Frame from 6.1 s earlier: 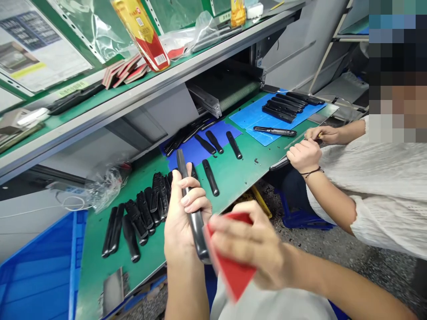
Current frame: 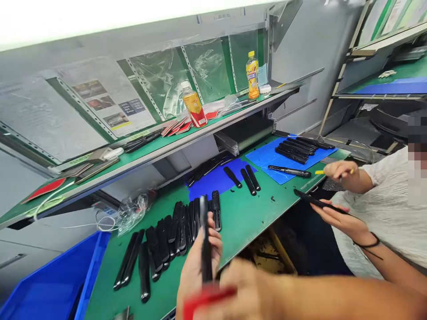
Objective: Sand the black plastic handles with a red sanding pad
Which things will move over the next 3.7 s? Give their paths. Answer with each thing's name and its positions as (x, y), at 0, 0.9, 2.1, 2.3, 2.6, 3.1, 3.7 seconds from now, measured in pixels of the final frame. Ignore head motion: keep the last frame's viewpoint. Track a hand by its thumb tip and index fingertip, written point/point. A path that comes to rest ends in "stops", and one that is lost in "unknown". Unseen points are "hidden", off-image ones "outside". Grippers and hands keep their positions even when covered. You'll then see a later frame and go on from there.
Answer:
red sanding pad: (208, 300) (251, 250) (250, 240) (252, 255) (261, 272) (260, 259) (290, 286)
black plastic handle: (206, 244) (168, 238) (195, 246) (199, 250) (202, 250) (192, 247) (218, 245)
left hand: (205, 225)/(204, 216) (154, 225)/(160, 228) (181, 221)/(177, 233) (187, 218)/(184, 231) (193, 216)/(187, 231) (181, 209)/(183, 210) (211, 207)/(223, 201)
right hand: outside (256, 240)/(248, 238) (246, 228)/(242, 224) (253, 240)/(246, 251) (262, 250)/(246, 270) (256, 242)/(245, 235) (270, 244)/(249, 243)

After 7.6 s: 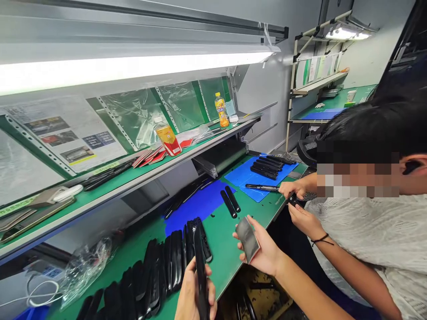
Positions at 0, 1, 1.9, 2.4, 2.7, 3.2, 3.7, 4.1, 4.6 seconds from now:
red sanding pad: (248, 238) (222, 232) (236, 220) (235, 232) (235, 238) (226, 274) (234, 288) (227, 302) outside
black plastic handle: (201, 271) hidden (178, 281) (175, 264) (180, 268) (173, 279) (170, 284) (190, 268) (194, 262)
right hand: (243, 223)/(235, 231) (221, 229)/(215, 221) (231, 207)/(233, 189) (211, 298)/(222, 247) outside/(218, 272) (222, 246)/(218, 246) (229, 291)/(219, 250) outside/(218, 293) outside

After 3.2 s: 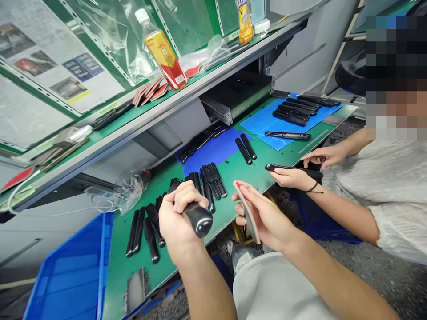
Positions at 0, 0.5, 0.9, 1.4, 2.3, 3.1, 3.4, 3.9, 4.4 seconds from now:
red sanding pad: (248, 212) (261, 226) (255, 240) (243, 281) (300, 219) (270, 194) (265, 189) (245, 205) (266, 164)
black plastic handle: (191, 211) (188, 215) (207, 203) (212, 199) (225, 170) (223, 175) stops
black plastic handle: hidden hidden (236, 166) (236, 166) (236, 166) (266, 175) (250, 181) (243, 193) (228, 217)
left hand: (179, 194)/(174, 200) (177, 187)/(169, 194) (188, 175)/(201, 179) (200, 176)/(209, 165) (234, 168)/(226, 164) (265, 182)/(263, 177) (255, 184)/(252, 181) unknown
right hand: (243, 187)/(237, 187) (256, 229)/(240, 190) (265, 271)/(244, 232) (241, 299)/(226, 290) (306, 233)/(295, 211) (285, 180)/(280, 178) (266, 186)/(260, 182) (266, 195)/(255, 174) (269, 157)/(259, 151)

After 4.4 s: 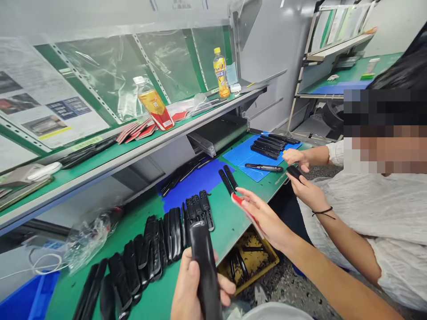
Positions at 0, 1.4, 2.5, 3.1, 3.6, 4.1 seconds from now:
red sanding pad: (242, 205) hidden (230, 230) (220, 245) (240, 267) (238, 299)
black plastic handle: (206, 271) (183, 293) (150, 279) (153, 299) (166, 293) (183, 278)
left hand: (199, 255)/(207, 253) (184, 247)/(187, 239) (142, 261)/(134, 271) (152, 246)/(139, 260) (166, 240)/(152, 252) (163, 236)/(177, 242)
right hand: (243, 200)/(235, 192) outside (215, 235)/(224, 232) (211, 228)/(219, 221) (239, 287)/(227, 231) outside/(223, 284)

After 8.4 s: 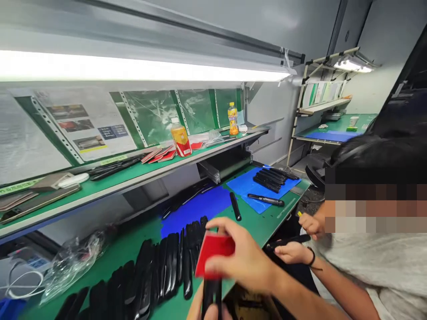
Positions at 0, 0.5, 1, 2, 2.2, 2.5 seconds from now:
red sanding pad: (215, 254) (224, 221) (230, 239) (253, 319) (229, 294) (267, 200)
black plastic handle: hidden hidden hidden (209, 257) (218, 250) (182, 257)
right hand: (206, 271)/(215, 224) (198, 241)/(208, 214) (284, 224)/(276, 221) (292, 220)/(279, 212) (257, 206)/(251, 200) (261, 204)/(259, 184)

